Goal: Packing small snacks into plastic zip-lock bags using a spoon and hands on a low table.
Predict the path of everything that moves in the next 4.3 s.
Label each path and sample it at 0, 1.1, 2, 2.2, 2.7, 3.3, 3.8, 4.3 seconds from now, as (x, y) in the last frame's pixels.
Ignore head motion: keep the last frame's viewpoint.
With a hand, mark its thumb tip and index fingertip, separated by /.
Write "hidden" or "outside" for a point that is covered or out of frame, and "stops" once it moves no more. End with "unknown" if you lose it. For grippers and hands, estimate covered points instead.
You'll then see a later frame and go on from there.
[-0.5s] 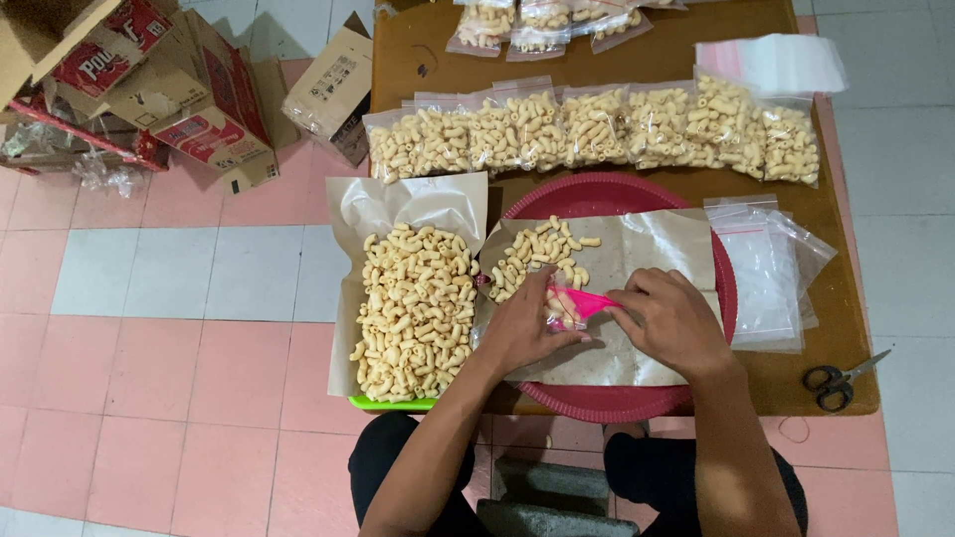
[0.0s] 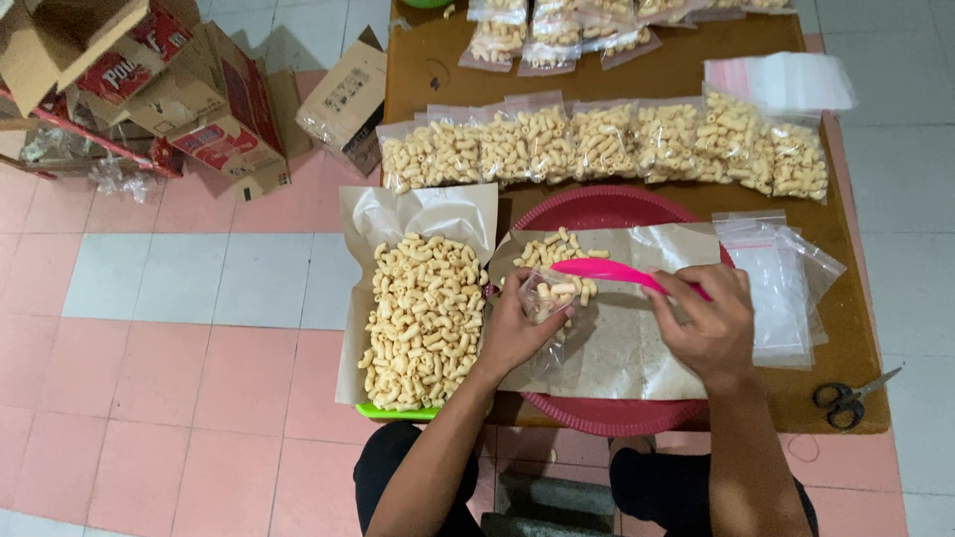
pink plastic spoon: (615, 272) (597, 252) (581, 309) (578, 313) (623, 279) (668, 239) (570, 261) (550, 276)
clear zip-lock bag: (548, 310) (501, 299) (493, 309) (495, 305) (552, 339) (510, 304) (476, 297) (473, 297)
left hand: (577, 315)/(544, 279) (482, 279)/(499, 253) (461, 271)/(494, 249) (474, 273)/(493, 254) (579, 331)/(566, 301) (516, 295)/(517, 256) (454, 274)/(465, 248) (448, 273)/(468, 246)
right hand: (648, 287)/(652, 274) (625, 274)/(619, 265) (608, 306)/(604, 310) (608, 306)/(605, 311) (668, 287)/(661, 275) (703, 262)/(703, 250) (607, 275)/(599, 266) (594, 284)/(578, 280)

